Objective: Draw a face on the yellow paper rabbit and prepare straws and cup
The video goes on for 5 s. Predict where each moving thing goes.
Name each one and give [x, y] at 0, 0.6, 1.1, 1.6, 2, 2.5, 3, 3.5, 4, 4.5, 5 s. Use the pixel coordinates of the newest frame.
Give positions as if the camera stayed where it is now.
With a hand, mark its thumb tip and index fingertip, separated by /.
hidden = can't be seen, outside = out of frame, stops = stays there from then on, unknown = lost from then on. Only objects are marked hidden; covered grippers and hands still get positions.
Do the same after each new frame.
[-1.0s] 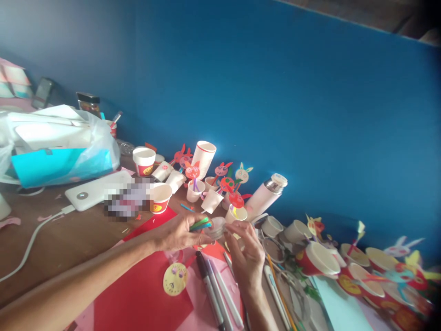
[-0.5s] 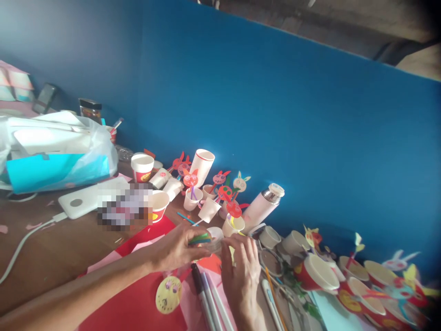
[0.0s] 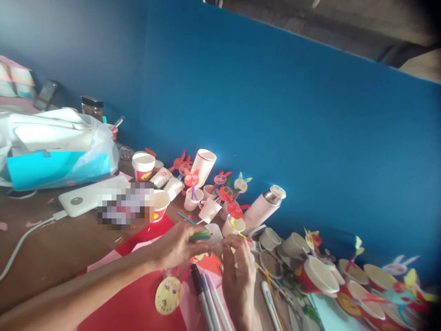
bunch of colored straws: [196, 238] [195, 233] [195, 237] [196, 239] [194, 236] [196, 246] [196, 248] [198, 252] [195, 241] [192, 235] [191, 241]
roll of clear tape: [214, 239] [213, 234] [215, 241] [216, 243] [207, 240] [217, 255] [219, 254] [219, 256] [203, 247] [198, 253] [208, 258]
left hand: [212, 249]/[204, 252] [222, 246]/[215, 246] [218, 251]/[210, 251] [216, 257]/[211, 251] [214, 250]/[206, 250] [208, 263]/[209, 260] [210, 266]/[203, 257] [214, 271]/[198, 262] [203, 251]/[192, 247] [206, 246]/[193, 244] [208, 242]/[201, 250]
right hand: [229, 247]/[221, 248] [221, 244]/[220, 239] [226, 241]/[220, 243] [234, 237]/[229, 240] [234, 242]/[228, 243] [248, 238]/[242, 241] [242, 238]/[241, 242] [241, 240]/[243, 243] [229, 248]/[230, 249] [229, 239]/[226, 240] [228, 238]/[225, 239]

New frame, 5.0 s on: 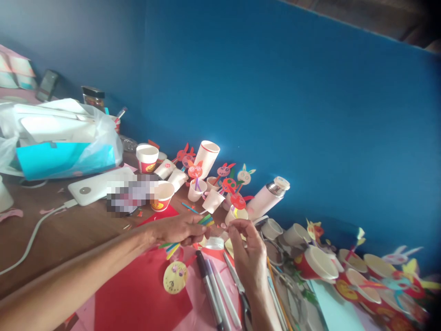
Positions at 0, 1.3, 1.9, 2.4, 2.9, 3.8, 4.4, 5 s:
bunch of colored straws: [196, 228] [198, 223] [199, 226] [196, 218] [193, 205] [190, 212] [188, 218] [192, 232]
roll of clear tape: [213, 244] [204, 248] [195, 261] [195, 251] [193, 230] [208, 240] [214, 245] [212, 244]
left hand: [213, 229]/[205, 237] [217, 238]/[217, 233] [218, 241]/[213, 241] [216, 229]/[208, 234] [210, 213]/[204, 218] unknown
right hand: [232, 226]/[229, 227] [223, 234]/[216, 238] [220, 237]/[212, 241] [228, 224]/[222, 216] [206, 217]/[203, 214] [217, 213]/[211, 219] [225, 216]/[221, 225] [216, 219]/[214, 228]

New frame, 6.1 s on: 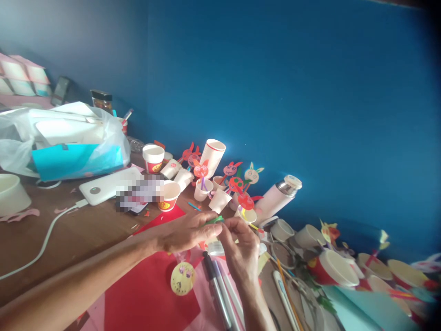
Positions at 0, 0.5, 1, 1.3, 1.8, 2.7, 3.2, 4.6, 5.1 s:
bunch of colored straws: [208, 223] [210, 221] [202, 224] [193, 233] [189, 253] [185, 286] [187, 277] [206, 226] [207, 223]
roll of clear tape: [216, 248] [215, 249] [213, 247] [209, 246] [205, 263] hidden hidden [214, 239] [213, 245]
left hand: [225, 227]/[224, 229] [219, 217]/[214, 228] [217, 215]/[206, 236] [216, 221]/[202, 244] [219, 231]/[189, 261] [213, 265]/[183, 307] [225, 256]/[216, 313] [225, 227]/[216, 230] [221, 222]/[214, 230]
right hand: [220, 222]/[221, 234] [219, 222]/[216, 228] [217, 223]/[217, 223] [217, 229]/[217, 225] [218, 246]/[215, 231] [218, 279]/[208, 269] [224, 260]/[220, 257] [221, 226]/[221, 210] [219, 223]/[220, 210]

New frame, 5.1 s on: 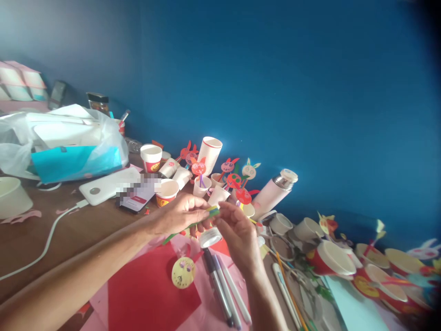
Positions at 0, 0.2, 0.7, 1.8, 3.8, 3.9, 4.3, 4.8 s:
bunch of colored straws: [204, 217] [206, 214] [205, 212] [187, 221] [200, 212] [200, 212] [194, 209] [192, 209]
roll of clear tape: [210, 238] [209, 237] [208, 227] [204, 237] [205, 237] [205, 238] [191, 229] [193, 234]
left hand: [217, 215]/[211, 224] [215, 213]/[210, 223] [209, 210]/[211, 216] [212, 214]/[208, 216] [201, 214]/[204, 218] [201, 214]/[204, 218] [200, 209]/[195, 218] [200, 207]/[201, 213]
right hand: [216, 217]/[217, 204] [217, 216]/[219, 204] [216, 215]/[216, 206] [209, 218]/[213, 206] [211, 221]/[210, 207] [212, 221]/[211, 207] [200, 221]/[203, 213] [203, 217]/[202, 221]

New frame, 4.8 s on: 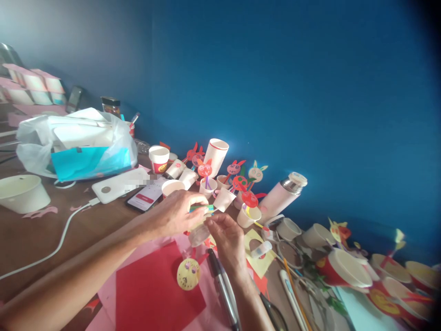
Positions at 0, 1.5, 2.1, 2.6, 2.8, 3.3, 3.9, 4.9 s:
bunch of colored straws: [198, 210] [187, 224] [190, 227] [207, 218] [206, 215] [207, 215] [205, 218] [198, 224]
roll of clear tape: [200, 235] [211, 241] [214, 241] [211, 238] [206, 236] [208, 233] [211, 232] [206, 235]
left hand: [206, 208]/[207, 215] [215, 218]/[215, 215] [215, 219]/[217, 221] [215, 218]/[212, 227] [213, 214]/[206, 227] [213, 213]/[206, 224] [215, 214]/[210, 224] [213, 221]/[209, 222]
right hand: [209, 219]/[208, 223] [212, 222]/[213, 218] [213, 226]/[213, 225] [214, 221]/[212, 214] [212, 221]/[211, 213] [213, 221]/[210, 223] [215, 219]/[211, 220] [214, 224]/[210, 215]

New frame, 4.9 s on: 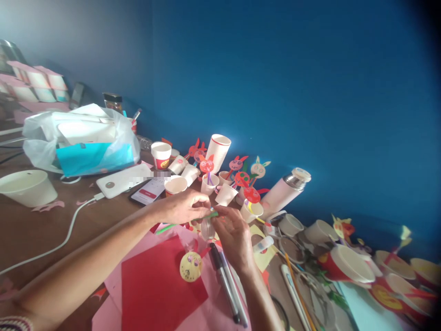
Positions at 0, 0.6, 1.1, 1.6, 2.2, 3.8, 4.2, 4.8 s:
bunch of colored straws: [200, 219] [206, 206] [209, 206] [197, 218] [200, 227] [206, 218] [210, 222] [211, 226]
roll of clear tape: [208, 229] [211, 222] [218, 221] [221, 224] [217, 210] [215, 197] [222, 201] [224, 205]
black-handled scissors: [278, 306] [278, 306] [278, 306] [278, 306] [278, 306] hidden [255, 278] [228, 264]
left hand: [215, 215]/[211, 217] [208, 208]/[198, 215] [214, 205]/[210, 212] [219, 213]/[213, 217] [213, 204]/[206, 206] [215, 191]/[206, 194] [216, 194]/[210, 198] [217, 196]/[214, 201]
right hand: [215, 219]/[211, 210] [215, 215]/[214, 213] [217, 218]/[211, 219] [220, 222]/[212, 215] [235, 217]/[231, 212] unknown

